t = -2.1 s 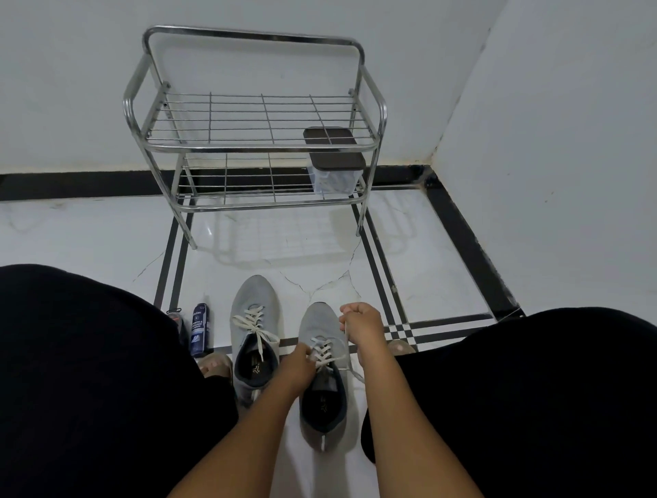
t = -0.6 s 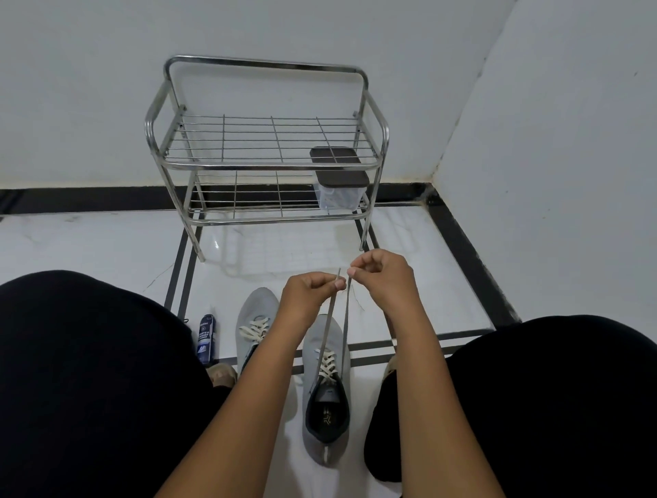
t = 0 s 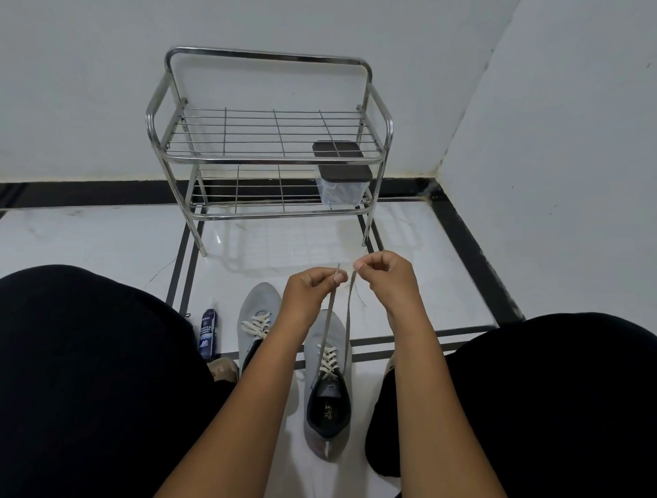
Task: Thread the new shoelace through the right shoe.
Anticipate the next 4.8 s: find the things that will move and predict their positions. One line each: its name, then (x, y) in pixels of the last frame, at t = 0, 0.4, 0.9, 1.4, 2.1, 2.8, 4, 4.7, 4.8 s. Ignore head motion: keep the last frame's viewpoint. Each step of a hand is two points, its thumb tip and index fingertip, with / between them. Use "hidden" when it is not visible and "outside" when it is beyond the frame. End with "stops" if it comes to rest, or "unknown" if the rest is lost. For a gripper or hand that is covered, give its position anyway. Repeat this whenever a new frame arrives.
left hand: (341, 275)/(345, 273) (316, 366)/(315, 367) (311, 369)/(306, 373) (307, 336)/(297, 340) (336, 276)/(335, 273) (345, 280)/(346, 276) stops
right hand: (356, 265)/(357, 263) (342, 367)/(353, 369) (341, 383)/(349, 379) (345, 340)/(355, 347) (353, 265)/(353, 266) (352, 268)/(349, 266) (353, 267)/(350, 262) (351, 269)/(350, 269) (350, 269)/(349, 269)

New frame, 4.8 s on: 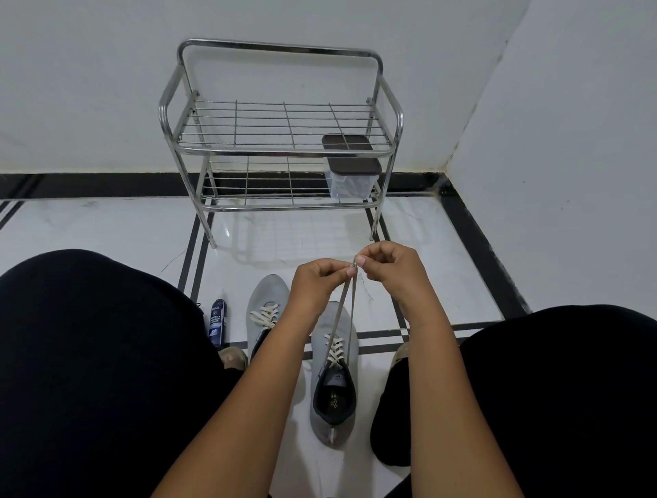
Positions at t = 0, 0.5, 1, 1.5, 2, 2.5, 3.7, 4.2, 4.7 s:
white shoelace: (336, 342) (335, 342) (336, 342) (335, 342) (336, 342) (335, 342) (335, 342) (335, 352) (335, 359)
left hand: (355, 270)/(356, 266) (354, 269)/(354, 267) (354, 269)/(354, 268) (354, 269)/(354, 268) (354, 269)/(353, 267) (340, 263)/(339, 262) (315, 299)/(344, 310) (311, 304)/(318, 308) (299, 320)/(294, 318)
right hand: (358, 260)/(357, 259) (357, 256)/(355, 256) (358, 256)/(356, 255) (357, 257)/(354, 258) (376, 254)/(371, 252) (354, 287)/(347, 287) (343, 311)/(347, 323) (374, 334)/(369, 332) (383, 342)/(398, 342)

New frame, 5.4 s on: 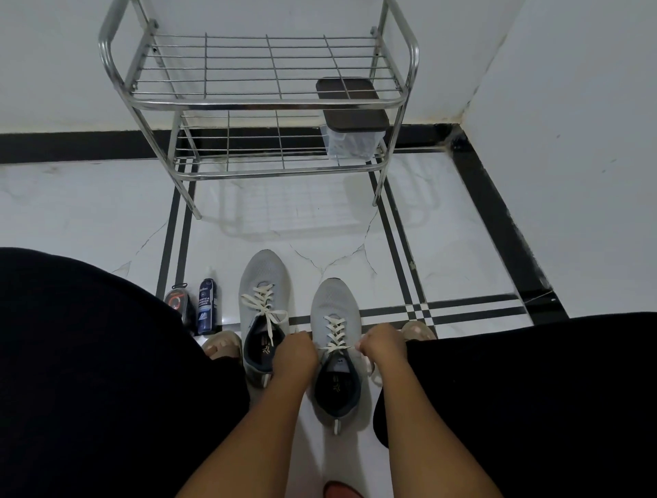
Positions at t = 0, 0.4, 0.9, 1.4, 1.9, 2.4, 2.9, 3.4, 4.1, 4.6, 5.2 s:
left hand: (303, 346)/(303, 347) (315, 334)/(328, 339) (303, 337)/(310, 337) (311, 327)/(317, 332) (324, 323)/(332, 326) (328, 329)/(333, 327) (328, 332)/(331, 328) (334, 328)/(336, 336) (334, 329)/(329, 341) (326, 332)/(333, 335) (329, 338)/(326, 333)
right hand: (358, 345)/(368, 343) (356, 331)/(345, 340) (364, 339)/(359, 336) (361, 327)/(357, 331) (349, 329)/(345, 330) (343, 336)/(333, 325) (339, 331)/(338, 324) (338, 325)/(335, 324) (330, 321)/(322, 322) (334, 334)/(326, 328) (330, 332)/(323, 331)

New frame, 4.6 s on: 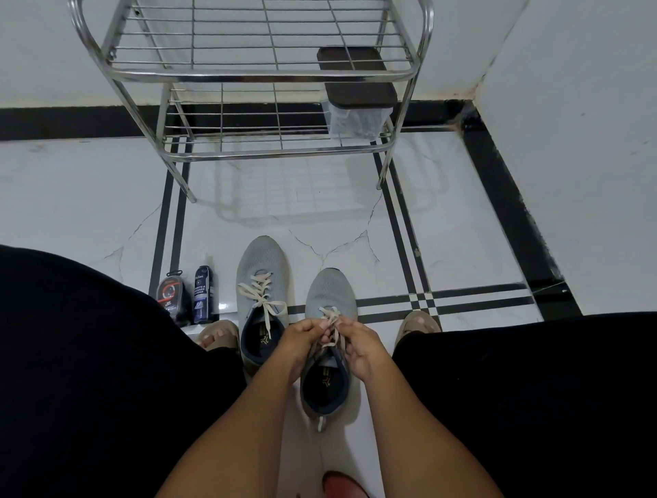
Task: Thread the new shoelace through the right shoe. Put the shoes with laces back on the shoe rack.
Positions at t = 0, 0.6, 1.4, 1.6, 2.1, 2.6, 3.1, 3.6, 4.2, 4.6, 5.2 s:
gray sneaker (right foot): (327, 349) (327, 349) (327, 349) (327, 349) (327, 349) (327, 349) (327, 349) (327, 349) (327, 349) (326, 333) (310, 298)
white shoelace: (332, 327) (332, 327) (328, 324) (327, 328) (328, 331) (327, 332) (330, 325) (328, 329) (331, 330) (327, 315) (311, 288)
left hand: (326, 323)/(334, 327) (329, 329)/(327, 324) (323, 332)/(323, 320) (314, 320)/(323, 321) (320, 338)/(340, 330) (315, 329)/(311, 318) (315, 325)/(314, 331) (302, 324)/(297, 329) (303, 321)/(306, 331) (243, 328)/(237, 330) (249, 334)/(247, 335)
right hand: (334, 326)/(326, 319) (331, 324)/(323, 323) (335, 331)/(336, 327) (340, 333)/(339, 328) (331, 338)/(336, 340) (336, 334)/(332, 336) (350, 325)/(337, 324) (355, 337)/(355, 330) (358, 341)/(350, 346) (349, 362)/(355, 360) (334, 320)/(336, 330)

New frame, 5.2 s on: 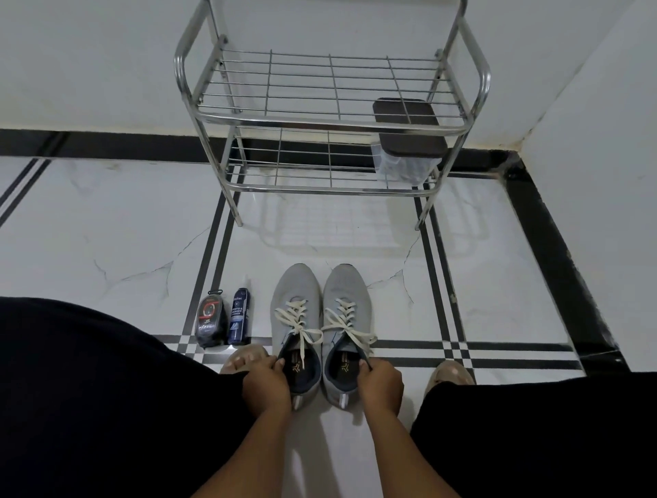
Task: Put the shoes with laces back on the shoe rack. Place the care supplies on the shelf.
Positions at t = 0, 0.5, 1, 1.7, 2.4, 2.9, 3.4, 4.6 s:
gray sneaker (right foot): (346, 335) (351, 330) (330, 209) (316, 59) (311, 56) (311, 61) (312, 78) (312, 78)
gray sneaker (left foot): (297, 335) (297, 319) (239, 192) (252, 67) (251, 55) (251, 53) (253, 61) (253, 61)
white shoelace: (346, 323) (352, 300) (346, 148) (318, 21) (312, 16) stops
dark blue spray bottle: (239, 313) (239, 313) (239, 313) hidden hidden hidden hidden (239, 283)
gray shoe shine sponge case: (211, 319) (211, 319) hidden hidden hidden hidden hidden (206, 299)
left hand: (280, 362)/(278, 363) (275, 330)/(277, 337) (179, 179)/(193, 203) (218, 25)/(223, 41) (264, 57)/(240, 34) (261, 91)/(240, 39) (234, 71)/(216, 72) (223, 314)/(207, 311)
right hand: (366, 359)/(366, 370) (377, 335)/(372, 350) (384, 223)/(384, 262) (347, 46)/(352, 56) (321, 71)/(329, 55) (298, 74)/(320, 56) (294, 116)/(324, 125) (232, 284)/(241, 284)

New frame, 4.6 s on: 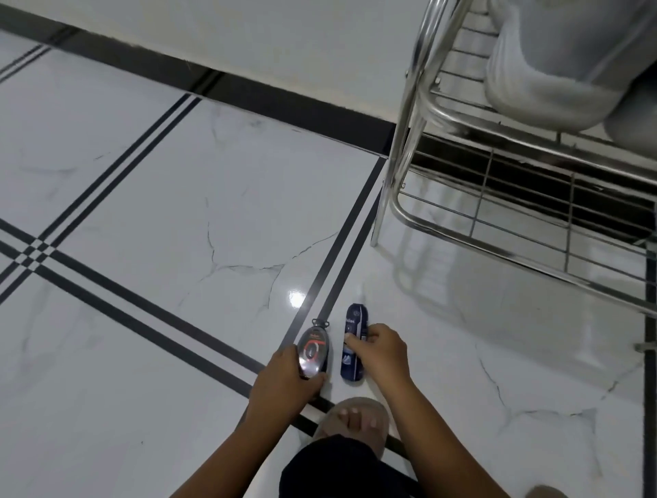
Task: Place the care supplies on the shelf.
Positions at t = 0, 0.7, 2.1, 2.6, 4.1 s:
dark blue spray bottle: (355, 337) outside hidden hidden hidden
gray shoe shine sponge case: (313, 351) (572, 65) hidden hidden hidden
left hand: (326, 378)/(307, 361) (653, 55)/outside unknown
right hand: (347, 337)/(357, 338) outside unknown

